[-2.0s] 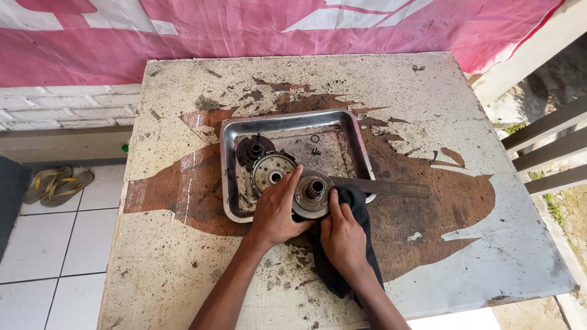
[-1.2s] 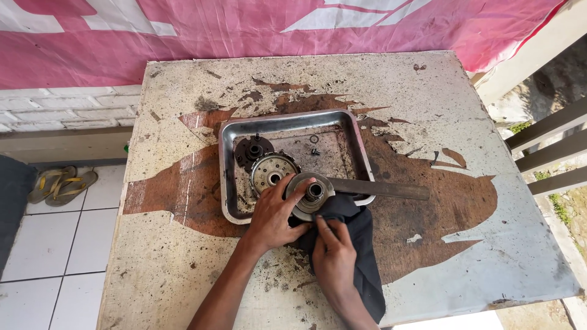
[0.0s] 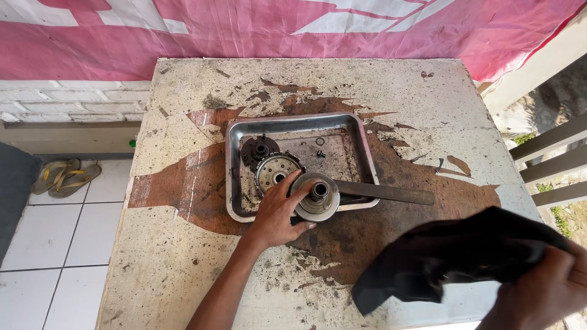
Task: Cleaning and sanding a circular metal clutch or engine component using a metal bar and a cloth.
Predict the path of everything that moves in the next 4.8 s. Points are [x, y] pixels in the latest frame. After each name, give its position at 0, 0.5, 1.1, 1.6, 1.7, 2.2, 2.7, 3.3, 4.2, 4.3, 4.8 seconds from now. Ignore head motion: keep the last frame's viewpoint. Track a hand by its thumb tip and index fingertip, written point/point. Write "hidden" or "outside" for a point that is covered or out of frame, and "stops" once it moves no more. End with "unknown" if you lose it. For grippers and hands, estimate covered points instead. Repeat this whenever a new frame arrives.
flat metal file bar: [383, 192] [383, 192] [395, 193] [369, 191] [363, 188] [350, 181] [361, 176] [369, 236] [338, 249] stops
black cloth: [463, 257] [464, 236] [456, 231] stops
left hand: [311, 228]/[313, 180] [325, 225]/[313, 183] [314, 224]/[316, 182] [319, 230]/[314, 179] [316, 230]/[315, 179] [321, 226]/[312, 185] [318, 223]/[313, 185] [324, 231]/[313, 185] stops
right hand: [556, 245]/[551, 237] [438, 199]/[467, 183] [366, 191]/[363, 175] [369, 218]/[341, 197] [368, 222]/[339, 201] [330, 228]/[329, 198] [340, 229]/[343, 191] [359, 217]/[373, 192] [333, 234]/[348, 211] stops

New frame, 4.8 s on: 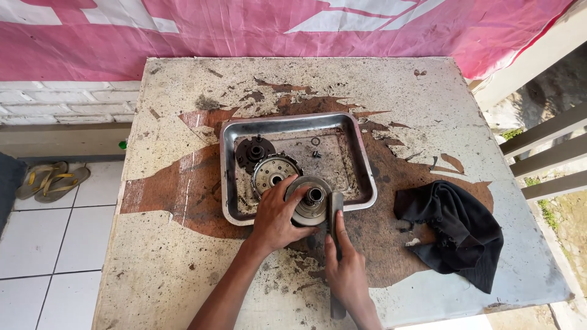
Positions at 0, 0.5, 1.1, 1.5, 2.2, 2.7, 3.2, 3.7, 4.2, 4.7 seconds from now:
flat metal file bar: [337, 253] [336, 255] [336, 256] [340, 223] [342, 238] [336, 223] [339, 245] [339, 259] [339, 263] [336, 259]
right hand: [330, 239]/[343, 214] [331, 244]/[342, 216] [330, 243]/[343, 215] [334, 209]/[343, 186] [333, 223]/[343, 197] [329, 207]/[338, 181] [331, 231]/[342, 204] [330, 245]/[340, 217] [331, 250]/[340, 220] [329, 246]/[339, 218]

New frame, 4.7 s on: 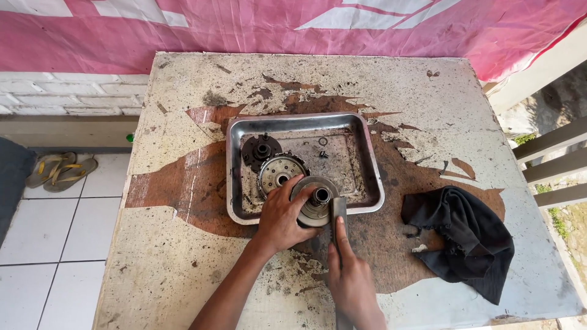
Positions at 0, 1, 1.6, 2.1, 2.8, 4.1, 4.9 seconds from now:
flat metal file bar: [341, 262] [349, 261] [345, 237] [346, 254] [340, 250] [340, 237] [342, 222]
right hand: [333, 248]/[345, 220] [341, 249]/[348, 225] [340, 221]/[348, 200] [341, 237]/[353, 212] [336, 235]/[351, 207] [335, 223]/[351, 196] [335, 213]/[349, 180]

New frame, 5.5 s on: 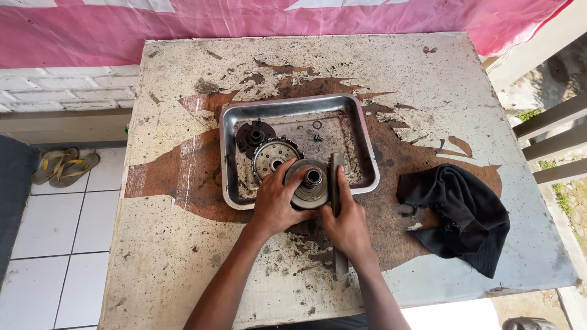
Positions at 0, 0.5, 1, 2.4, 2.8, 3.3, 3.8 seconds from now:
flat metal file bar: [338, 212] [337, 215] [337, 236] [337, 215] [334, 252] [338, 249] [336, 234]
right hand: [331, 206]/[340, 171] [330, 212]/[345, 173] [330, 232]/[344, 192] [331, 209]/[340, 171] [327, 247]/[341, 204] [330, 245]/[344, 201] [328, 233]/[345, 190]

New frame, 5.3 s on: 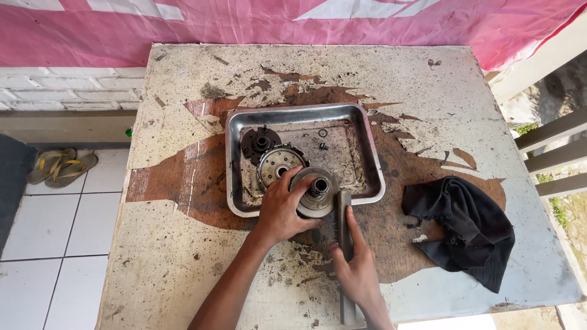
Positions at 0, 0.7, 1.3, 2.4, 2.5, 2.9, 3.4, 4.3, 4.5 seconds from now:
flat metal file bar: [346, 256] [343, 234] [343, 230] [338, 239] [342, 221] [339, 257] [338, 255] [341, 223] [341, 249]
right hand: [336, 249]/[349, 209] [338, 212]/[346, 187] [338, 212]/[347, 183] [332, 229]/[351, 194] [336, 211]/[350, 175] [332, 246]/[352, 209] [334, 245]/[352, 207] [337, 214]/[346, 180] [335, 242]/[350, 201]

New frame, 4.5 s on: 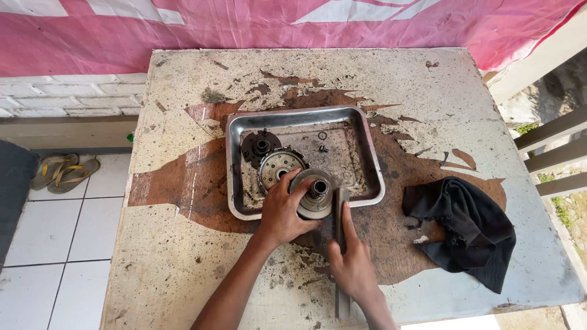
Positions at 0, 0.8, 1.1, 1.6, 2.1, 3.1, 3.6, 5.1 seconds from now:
flat metal file bar: [342, 251] [351, 259] [341, 258] [346, 244] [350, 232] [352, 249] [348, 257] [345, 250]
right hand: [336, 244]/[350, 203] [344, 248]/[353, 210] [335, 249]/[348, 211] [339, 232]/[350, 197] [345, 225]/[351, 183] [346, 241]/[348, 198] [341, 249]/[349, 205] [334, 246]/[350, 199]

